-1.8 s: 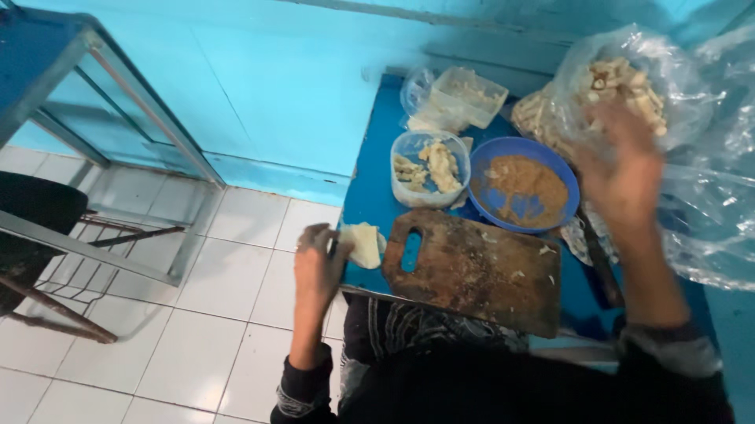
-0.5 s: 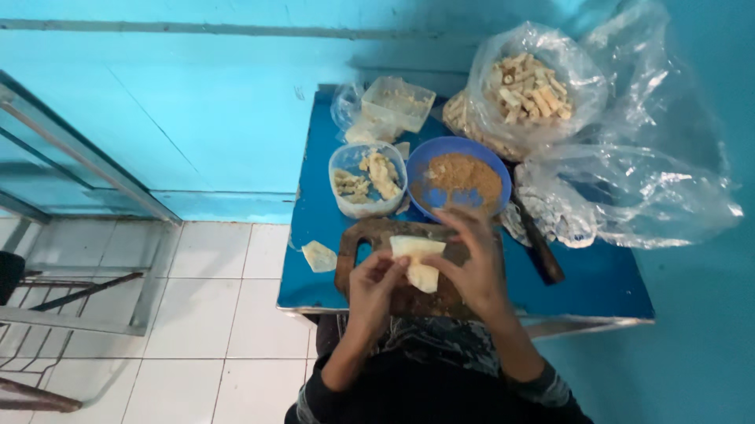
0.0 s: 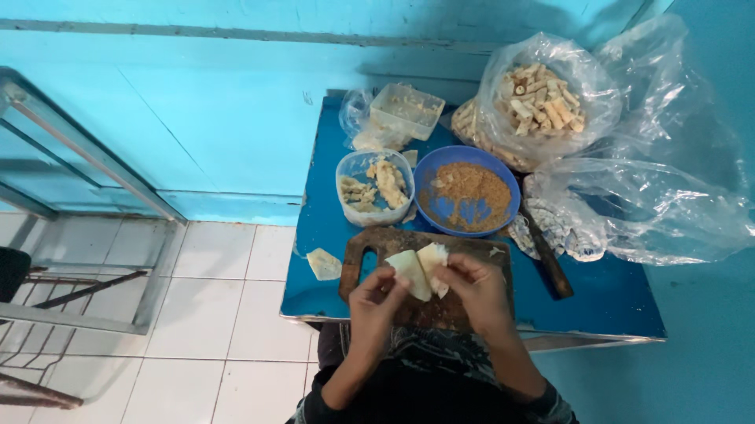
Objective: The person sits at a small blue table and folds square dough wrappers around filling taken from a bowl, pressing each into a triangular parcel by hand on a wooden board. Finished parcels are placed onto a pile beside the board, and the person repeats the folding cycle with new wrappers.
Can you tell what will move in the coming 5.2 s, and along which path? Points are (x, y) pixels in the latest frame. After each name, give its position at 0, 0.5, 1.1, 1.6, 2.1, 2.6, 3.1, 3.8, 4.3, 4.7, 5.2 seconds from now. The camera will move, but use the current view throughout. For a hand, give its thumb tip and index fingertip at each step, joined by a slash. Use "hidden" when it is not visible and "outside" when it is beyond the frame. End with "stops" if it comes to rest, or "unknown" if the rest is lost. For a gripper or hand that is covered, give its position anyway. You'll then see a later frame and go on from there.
stack of pale dough wrappers: (413, 271) (404, 282) (355, 293) (394, 308) (358, 296) (379, 295) (392, 289) (359, 297) (326, 286) (324, 288) (320, 291)
thin dough wrapper: hidden hidden hidden hidden hidden hidden hidden (449, 274) (390, 289) (399, 285) (399, 285)
left hand: (406, 282)/(402, 273) (414, 294)/(397, 292) (350, 294)/(347, 282) (394, 309)/(394, 302) (345, 298)/(350, 287) (355, 296)/(374, 301) (392, 309)/(392, 297) (353, 297)/(353, 295) (320, 286)/(306, 270) (327, 287)/(310, 275) (407, 305)/(398, 288)
right hand: (438, 270)/(434, 259) (431, 297)/(429, 288) (414, 292)/(406, 274) (418, 298)/(411, 291) (424, 273)/(420, 266) (413, 288)/(411, 268) (412, 303)/(411, 291) (467, 272)/(460, 260) (405, 304)/(401, 293) (420, 277)/(420, 270) (420, 240)/(409, 216)

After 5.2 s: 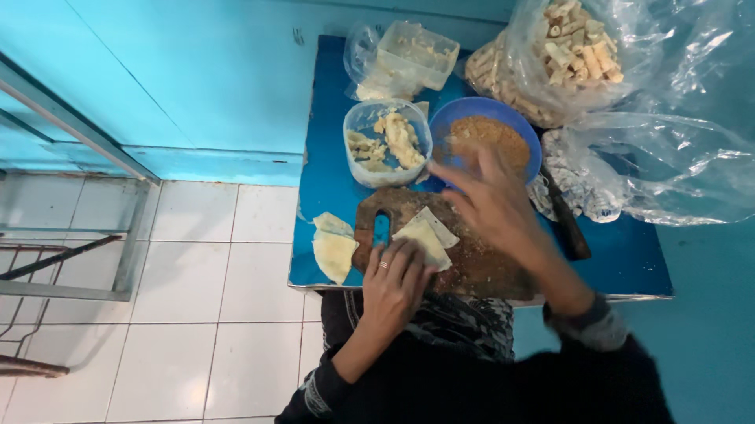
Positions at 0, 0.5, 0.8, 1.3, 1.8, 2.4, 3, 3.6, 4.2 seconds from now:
right hand: (447, 199)/(436, 172) (425, 171)/(421, 163) (424, 180)/(426, 164) (427, 189)/(408, 161) (417, 177)/(415, 171) (437, 215)/(433, 198) (459, 215)/(425, 209) (465, 224)/(441, 212) (424, 161)/(426, 158)

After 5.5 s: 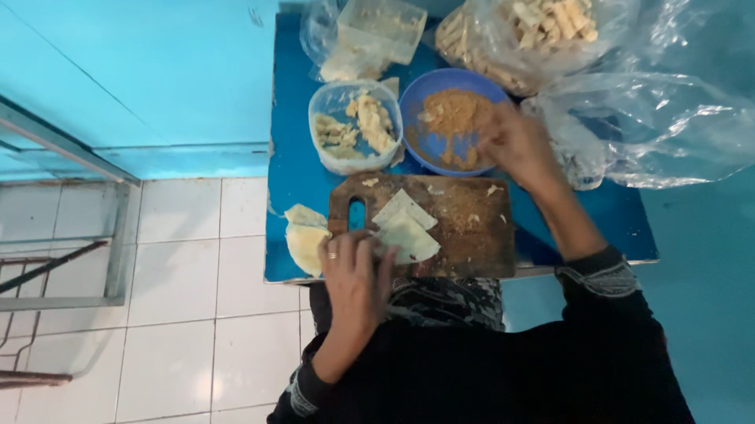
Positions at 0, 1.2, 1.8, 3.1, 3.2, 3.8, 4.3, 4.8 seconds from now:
left hand: (394, 248)/(378, 242) (399, 250)/(396, 237) (395, 258)/(394, 241) (397, 239)/(390, 230) (399, 239)/(392, 233) (399, 238)/(395, 231) (393, 242)/(394, 227) (394, 230)/(397, 220)
right hand: (481, 142)/(489, 125) (431, 248)/(429, 241) (408, 278)/(410, 249) (407, 237)/(413, 231) (409, 239)/(414, 230) (407, 239)/(413, 220) (407, 233)/(412, 215) (406, 231)/(412, 217)

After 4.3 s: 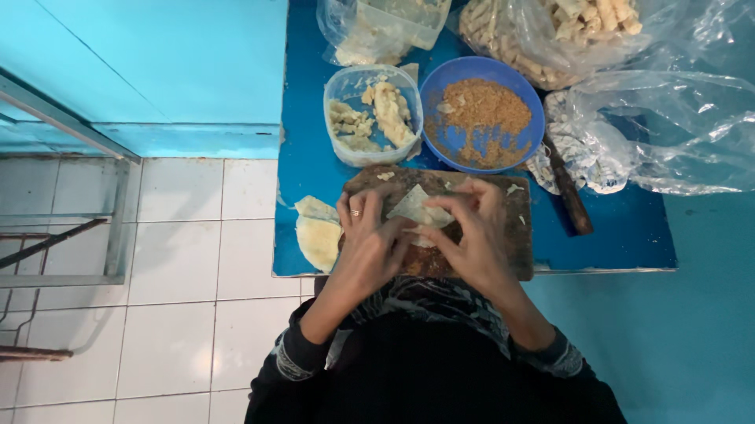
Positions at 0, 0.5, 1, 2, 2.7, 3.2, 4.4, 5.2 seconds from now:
thin dough wrapper: hidden hidden hidden (425, 230) (425, 230) (416, 233) (416, 230) (410, 217)
thin dough wrapper: (421, 236) (419, 234) (418, 215) hidden hidden hidden hidden hidden
left hand: (407, 239)/(409, 224) (409, 226)/(412, 216) (411, 227)/(410, 190) (422, 237)/(419, 222) (400, 245)/(390, 231) (402, 243)/(398, 238) (408, 256)/(407, 238) (411, 233)/(409, 224)
right hand: (422, 231)/(428, 211) (422, 228)/(429, 214) (425, 210)/(424, 192) outside (487, 150)/(489, 138) (421, 233)/(425, 218) (428, 240)/(425, 230) (418, 225)/(424, 216)

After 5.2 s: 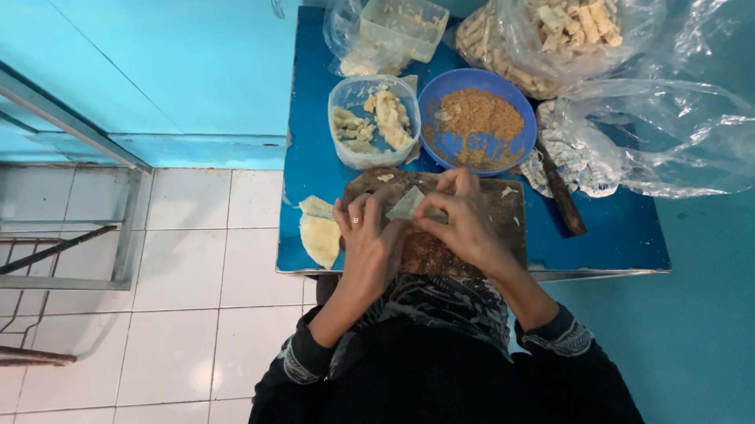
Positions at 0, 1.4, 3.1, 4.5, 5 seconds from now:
thin dough wrapper: (408, 217) (413, 198) hidden hidden hidden
left hand: (408, 231)/(407, 222) (398, 214)/(398, 198) (397, 208)/(393, 198) (393, 213)/(394, 198) (394, 214)/(394, 197)
right hand: (416, 225)/(422, 217) (419, 215)/(426, 210) (528, 89)/(516, 73) (485, 148)/(487, 130) (434, 200)/(436, 187)

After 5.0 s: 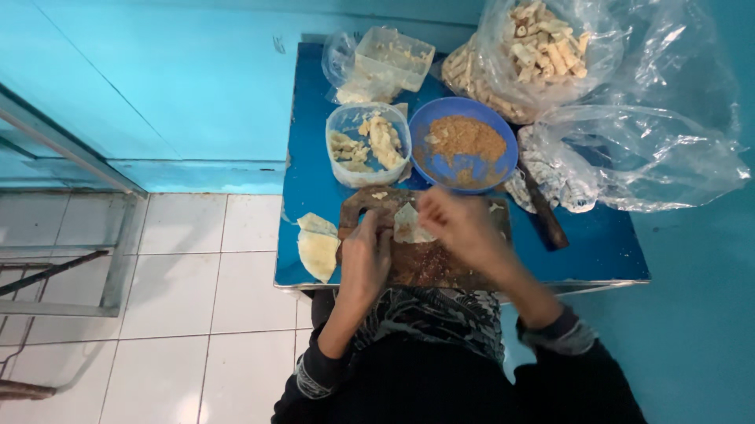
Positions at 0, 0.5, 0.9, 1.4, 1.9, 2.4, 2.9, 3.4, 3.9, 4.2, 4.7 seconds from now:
thin dough wrapper: (410, 225) (410, 223) (408, 219) (409, 219) (408, 214) (407, 214) (408, 234) (406, 234) (402, 224) (403, 218) (399, 237)
left hand: (387, 230)/(387, 214) (397, 229)/(396, 207) (397, 230)/(394, 209) (395, 232)/(399, 222) (396, 223)/(396, 217) (394, 223)/(399, 211) (399, 236)/(399, 224) (398, 237)/(399, 229) (380, 226)/(382, 204) (311, 243)/(307, 229) (389, 242)/(387, 231)
right hand: (425, 216)/(426, 205) (424, 233)/(433, 222) (418, 230)/(416, 219) (414, 246)/(417, 227) (413, 224)/(419, 215) (414, 226)/(418, 217) (414, 246)/(419, 237) (414, 241)/(418, 232) (412, 220)/(415, 212) (412, 232)/(404, 215) (403, 243)/(403, 234)

